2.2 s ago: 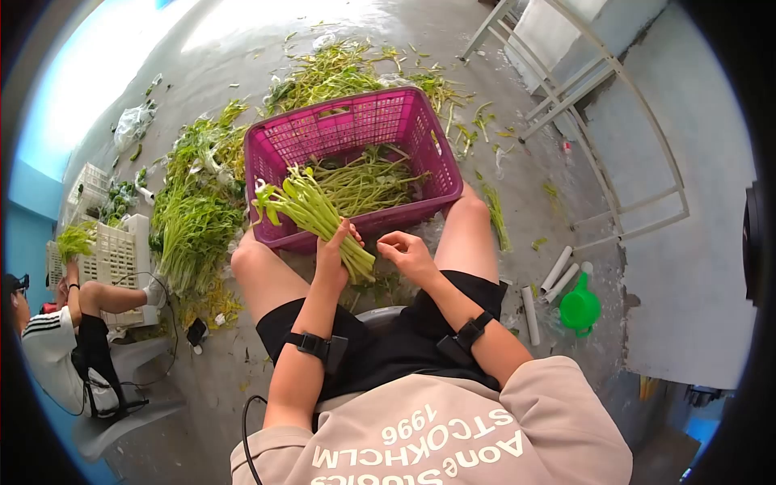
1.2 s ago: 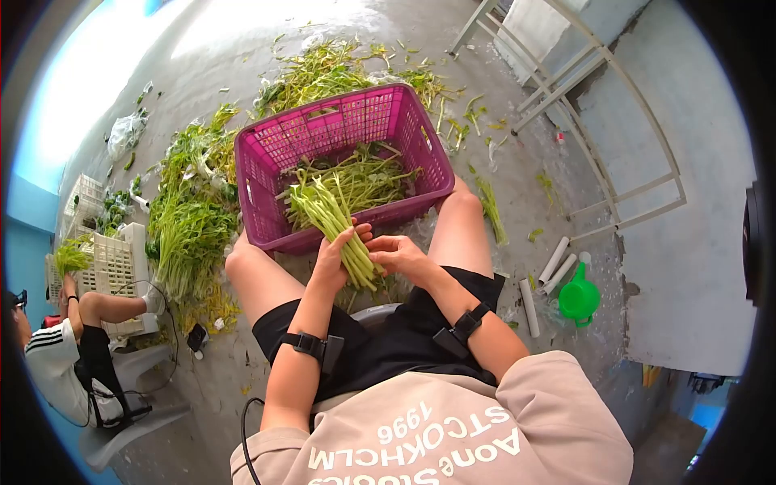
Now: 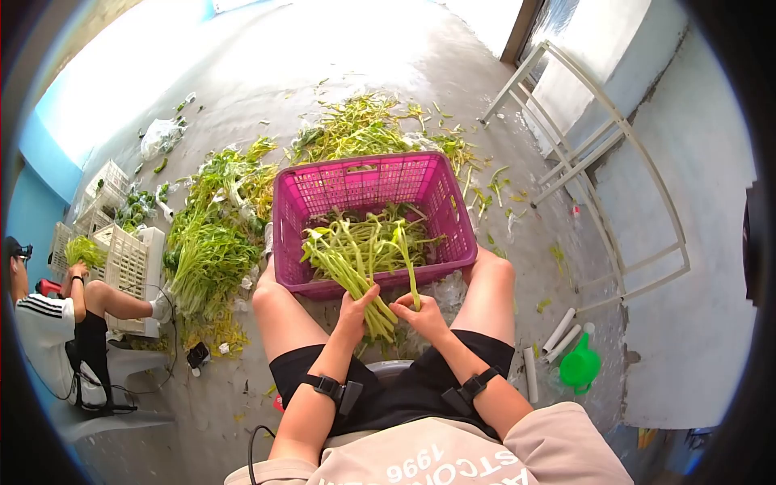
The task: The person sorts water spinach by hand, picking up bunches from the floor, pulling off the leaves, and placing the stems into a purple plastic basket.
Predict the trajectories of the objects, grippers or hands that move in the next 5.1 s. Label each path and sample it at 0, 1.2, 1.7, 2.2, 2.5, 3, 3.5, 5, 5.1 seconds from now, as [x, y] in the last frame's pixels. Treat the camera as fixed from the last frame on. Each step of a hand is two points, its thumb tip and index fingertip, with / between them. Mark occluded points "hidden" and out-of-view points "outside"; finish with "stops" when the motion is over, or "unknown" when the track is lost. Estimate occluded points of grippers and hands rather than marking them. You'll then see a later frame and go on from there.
bunch of water spinach stems: [355, 276] [378, 272] [374, 267] [384, 274] [399, 274] [403, 290] [433, 278] [428, 264] [426, 268]
small bunch of leafy water spinach: hidden hidden hidden hidden hidden hidden [358, 252] [377, 269] [364, 270]
left hand: [374, 287]/[372, 285] [392, 304]/[394, 298] [392, 295]/[374, 262] [396, 281]/[400, 285] [397, 284]/[407, 278] [393, 288]/[403, 299] [374, 281]/[379, 290] [399, 289]/[400, 291] [392, 283]/[393, 285]
right hand: [392, 306]/[394, 307] [411, 288]/[405, 285] [407, 294]/[407, 288] [398, 303]/[397, 297] [407, 289]/[385, 284] [401, 303]/[392, 301] [421, 286]/[417, 284] [411, 290]/[409, 284] [411, 292]/[407, 287]

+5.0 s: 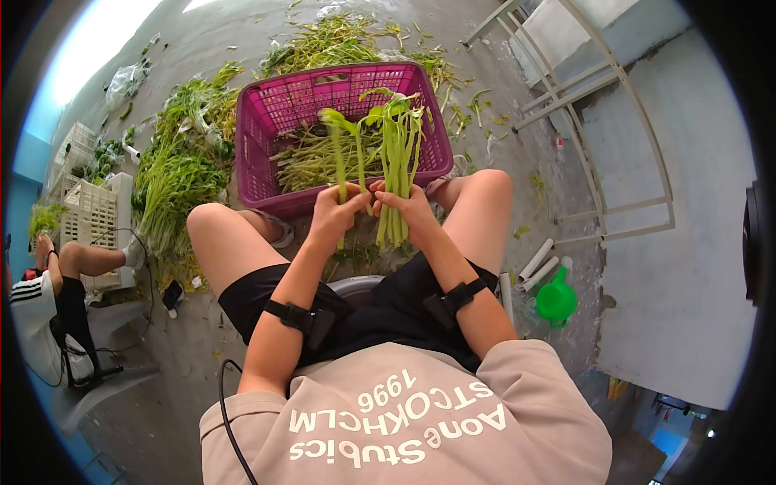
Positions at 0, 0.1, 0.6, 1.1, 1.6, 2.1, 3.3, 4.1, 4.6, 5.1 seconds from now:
bunch of water spinach stems: [398, 167] [396, 171] [387, 176] [396, 173] [391, 177] [397, 170] [383, 176] stops
small bunch of leafy water spinach: [341, 172] [327, 174] [330, 176] [315, 168] [331, 177] [370, 177] [333, 173] [318, 165] [310, 163] [328, 165]
left hand: [366, 194]/[367, 196] [357, 187]/[359, 190] [361, 186]/[363, 186] [353, 179]/[354, 181] [345, 198]/[350, 181] [376, 201]/[379, 201] [345, 169]/[350, 177] [339, 168]/[342, 175] [331, 166]/[335, 171] [351, 173]/[352, 181]

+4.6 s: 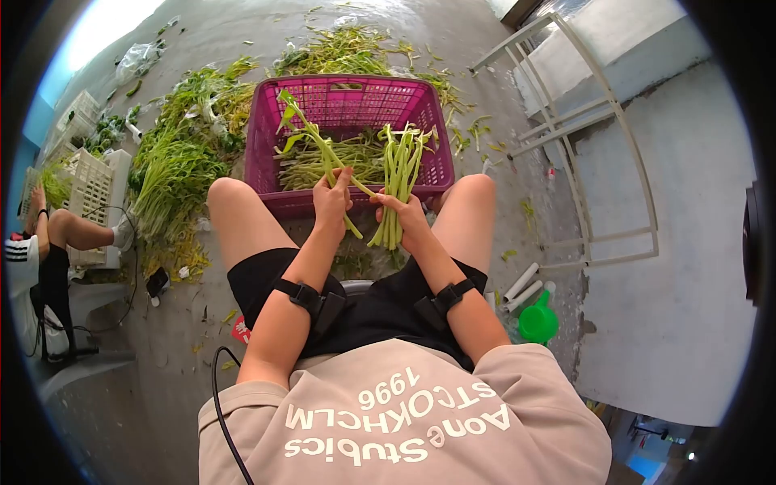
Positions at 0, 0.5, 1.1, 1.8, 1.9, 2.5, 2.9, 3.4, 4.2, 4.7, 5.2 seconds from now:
bunch of water spinach stems: [398, 182] [394, 181] [393, 184] [389, 184] [389, 185] [388, 178] [374, 176] [358, 176] [385, 183] [375, 182] [387, 183]
small bunch of leafy water spinach: [326, 161] [343, 166] [359, 170] [345, 169] [347, 169] [350, 171] [347, 168] [332, 169] [305, 170] [320, 176] [347, 171]
left hand: [347, 167]/[350, 172] [365, 176]/[364, 184] [377, 190]/[376, 197] [358, 178]/[362, 185] [357, 175]/[363, 188] [358, 173]/[367, 180] [341, 166]/[357, 172] [331, 169]/[349, 166] [321, 161]/[322, 159] [332, 165]/[331, 163] [367, 178]/[362, 188]
right hand: [381, 195]/[381, 192] [376, 202]/[378, 196] [372, 206]/[373, 199] [370, 207]/[371, 201] [371, 207]/[372, 202] [366, 200]/[369, 194] [360, 213]/[362, 204] [354, 221]/[355, 206] [367, 202]/[371, 201] [353, 213]/[355, 203] [364, 200]/[364, 197]

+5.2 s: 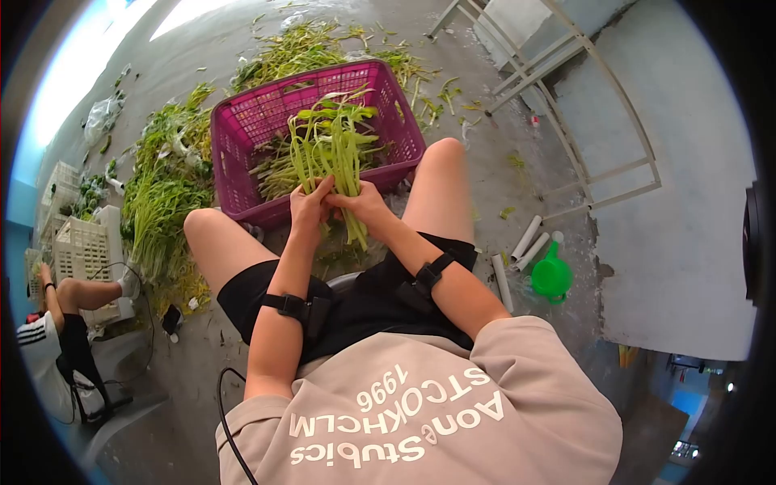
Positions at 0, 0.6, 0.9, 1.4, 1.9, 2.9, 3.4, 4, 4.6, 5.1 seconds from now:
small bunch of leafy water spinach: [306, 172] [251, 183] [301, 171] [304, 167] [311, 169] [295, 172] [311, 174] [298, 184] [300, 179] [309, 184]
left hand: [326, 174]/[324, 185] [260, 166]/[268, 172] [320, 172]/[322, 181] [327, 172]/[329, 183] [334, 181]/[335, 188] [313, 179]/[313, 171] [323, 178]/[329, 185] [311, 181]/[310, 174] [322, 182]/[316, 176] [327, 179]/[326, 178]
right hand: [327, 197]/[328, 193] [335, 197]/[336, 196] [342, 191]/[341, 188] [340, 193]/[341, 191] [339, 198]/[342, 193] [342, 196]/[344, 193] [333, 205]/[336, 197] [335, 214]/[336, 206] [333, 204]/[330, 190] [330, 205]/[330, 198]

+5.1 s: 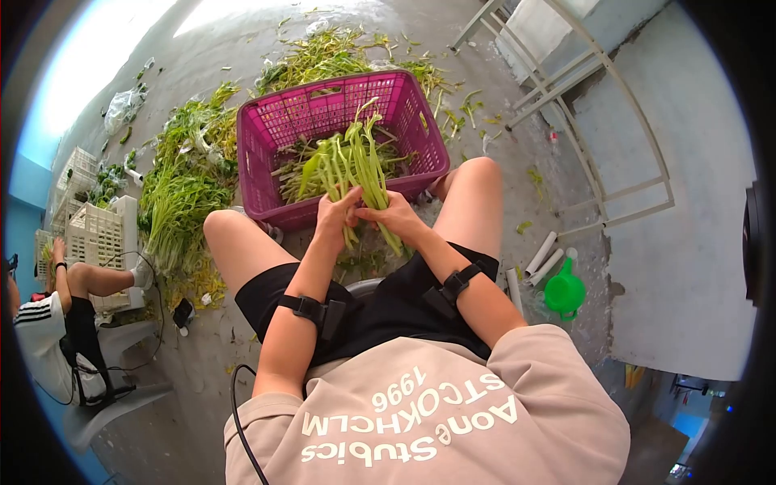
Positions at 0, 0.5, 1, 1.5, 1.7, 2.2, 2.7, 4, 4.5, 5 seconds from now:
bunch of water spinach stems: [372, 184] [386, 176] [385, 179] [380, 177] [387, 177] [380, 184] [374, 189] [388, 187] [377, 184] [377, 183]
small bunch of leafy water spinach: [336, 188] [287, 178] [309, 175] [317, 178] [324, 179] [333, 169] [279, 179] [294, 170] [292, 177] [297, 176]
left hand: [354, 184]/[353, 184] [301, 170]/[300, 166] [334, 174]/[331, 174] [341, 177]/[339, 177] [347, 180]/[345, 181] [362, 191]/[357, 192] [310, 177]/[303, 175] [315, 166]/[313, 171] [303, 167]/[304, 171] [309, 166]/[310, 168]
right hand: [356, 210]/[356, 203] [368, 199]/[371, 199] [368, 199]/[367, 198] [365, 197]/[364, 195] [370, 196]/[370, 193] [365, 206]/[366, 204] [364, 220]/[366, 221] [371, 199]/[371, 202] [360, 205]/[361, 202] [362, 202]/[361, 197]

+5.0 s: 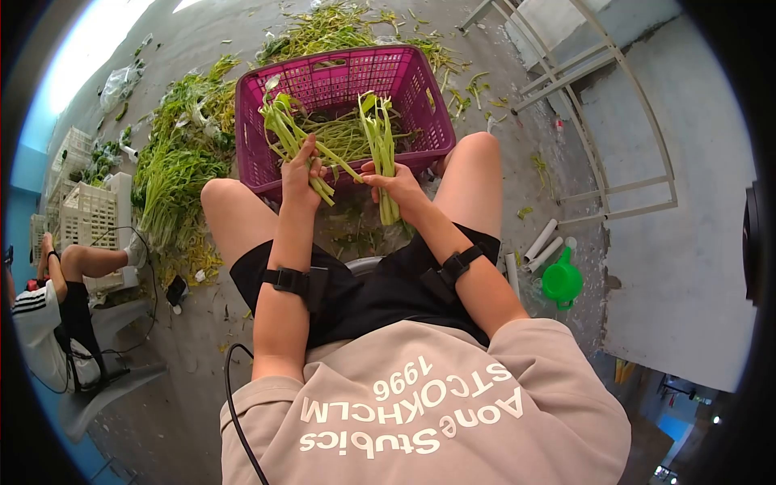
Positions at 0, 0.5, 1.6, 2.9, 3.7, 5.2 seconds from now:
bunch of water spinach stems: [382, 158] [385, 160] [386, 160] [392, 156] [405, 150] [381, 162]
small bunch of leafy water spinach: [297, 148] [294, 144] [318, 156] [333, 150] [348, 150] [317, 154]
left hand: [310, 138]/[311, 140] [308, 136]/[307, 142] [338, 146]/[336, 153] [356, 154]/[355, 151] [366, 171]/[364, 169] [333, 151]/[334, 149]
right hand: [365, 177]/[364, 172] [374, 172]/[366, 167] [373, 172]/[367, 181] [376, 166]/[370, 160] [386, 157]/[383, 168] [370, 177]/[362, 188]

